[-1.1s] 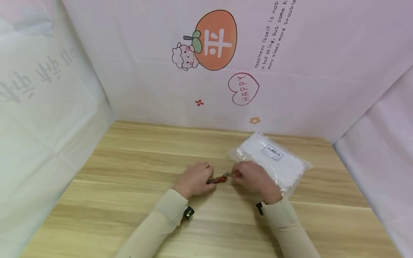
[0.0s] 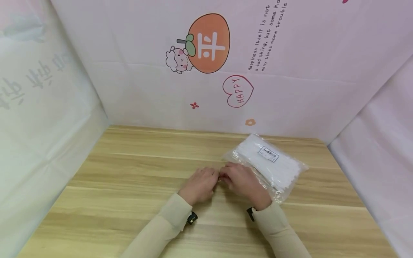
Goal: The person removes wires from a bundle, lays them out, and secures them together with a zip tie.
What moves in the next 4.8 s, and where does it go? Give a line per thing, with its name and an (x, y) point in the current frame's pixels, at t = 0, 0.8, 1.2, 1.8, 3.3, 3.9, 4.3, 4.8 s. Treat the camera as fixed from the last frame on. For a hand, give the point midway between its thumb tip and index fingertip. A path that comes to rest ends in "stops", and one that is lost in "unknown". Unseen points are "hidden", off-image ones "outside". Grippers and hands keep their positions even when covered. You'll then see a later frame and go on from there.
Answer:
bundle of coloured wires: (219, 178) (216, 184) (214, 185) (215, 184) (204, 180) (204, 184) (195, 178) (193, 175)
red wire: hidden hidden hidden hidden (211, 179) (213, 179) (217, 175) (217, 173)
left hand: (220, 181) (217, 191) (215, 190) (217, 190) (205, 183) (207, 186) (198, 183) (197, 181)
right hand: (225, 178) (227, 185) (224, 184) (220, 185) (220, 181) (225, 178) (238, 172) (242, 171)

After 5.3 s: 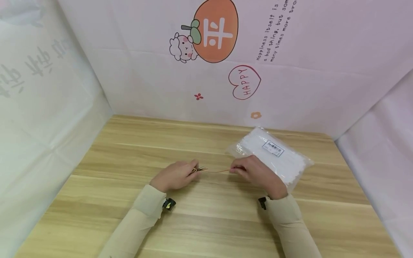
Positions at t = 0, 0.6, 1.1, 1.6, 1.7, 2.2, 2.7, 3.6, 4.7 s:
bundle of coloured wires: (196, 170) (195, 167) (195, 170) (198, 172) (196, 173) (199, 172) hidden hidden (181, 176)
red wire: (217, 171) (220, 167) (221, 167) (220, 170) (220, 171) (220, 168) (220, 165) (215, 165) (207, 198)
left hand: (203, 174) (199, 171) (204, 173) (204, 176) (204, 177) (203, 177) (195, 172) (167, 173) (187, 181)
right hand: (235, 172) (242, 167) (246, 166) (244, 168) (243, 168) (244, 167) (251, 165) (270, 164) (241, 176)

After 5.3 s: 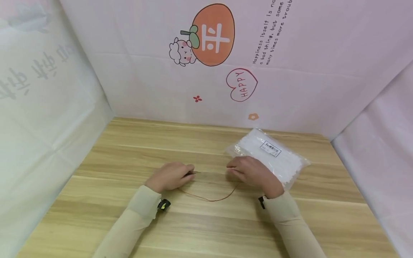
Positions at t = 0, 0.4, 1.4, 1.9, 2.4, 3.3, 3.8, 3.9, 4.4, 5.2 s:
bundle of coloured wires: (190, 173) (197, 172) (204, 174) (199, 169) (178, 158) (181, 167) (169, 157) (169, 157) (167, 163) (166, 164)
thin brown wire: hidden hidden hidden (211, 168) (216, 155) (214, 162) (213, 160) (214, 160) (211, 167) (211, 176)
left hand: (195, 178) (202, 177) (208, 179) (204, 174) (186, 162) (187, 169) (178, 161) (178, 161) (175, 167) (175, 171)
right hand: (231, 171) (217, 173) (216, 173) (223, 168) (254, 156) (247, 159) (255, 161) (256, 162) (251, 168) (249, 172)

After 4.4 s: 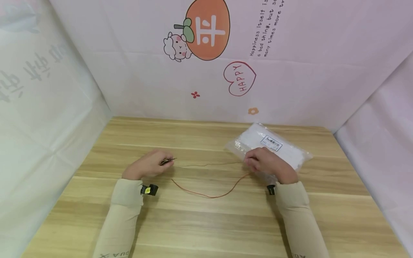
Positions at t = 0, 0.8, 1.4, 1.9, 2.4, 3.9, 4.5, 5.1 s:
bundle of coloured wires: (166, 161) (165, 163) (184, 166) (195, 174) (197, 173) (174, 156) (170, 157) (168, 162)
thin brown wire: (210, 164) (210, 173) stops
thin brown wire: hidden hidden hidden hidden (204, 171) (208, 157) (210, 157) (209, 161)
left hand: (174, 165) (173, 169) (190, 169) (201, 178) (204, 177) (181, 163) (176, 164) (172, 168)
right hand: (251, 164) (249, 168) (235, 165) (214, 172) (211, 172) (241, 157) (250, 156) (253, 158)

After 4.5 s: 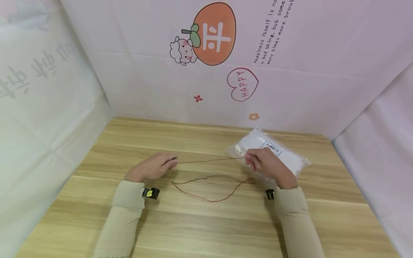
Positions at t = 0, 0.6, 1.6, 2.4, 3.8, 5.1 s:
bundle of coloured wires: (172, 159) (170, 164) (166, 163) (163, 160) (161, 166) (152, 165)
thin brown wire: (212, 160) (211, 164) (210, 163) (211, 162) (211, 166) (207, 177)
left hand: (178, 166) (174, 170) (169, 169) (166, 166) (167, 171) (161, 171)
right hand: (251, 160) (254, 162) (257, 163) (261, 163) (260, 166) (258, 175)

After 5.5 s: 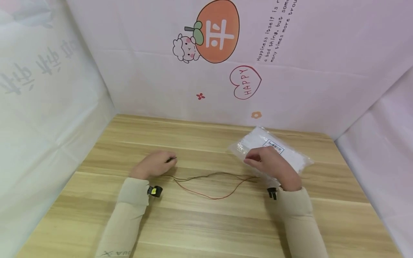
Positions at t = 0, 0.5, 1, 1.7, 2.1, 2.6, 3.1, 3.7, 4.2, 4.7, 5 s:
bundle of coloured wires: (170, 160) (190, 168) (201, 174) hidden hidden hidden hidden hidden hidden hidden hidden
thin black wire: hidden hidden hidden (212, 172) (214, 170) (212, 167) (211, 174) (214, 173) (213, 174) (215, 182) (212, 178)
left hand: (177, 163) (195, 171) (206, 178) (209, 178) (208, 177) (200, 172) (181, 177) (176, 176) (168, 178) (163, 177) (169, 179)
right hand: (250, 163) (225, 167) (213, 173) (221, 173) (224, 171) (231, 167) (248, 173) (259, 173) (266, 174) (269, 176) (260, 179)

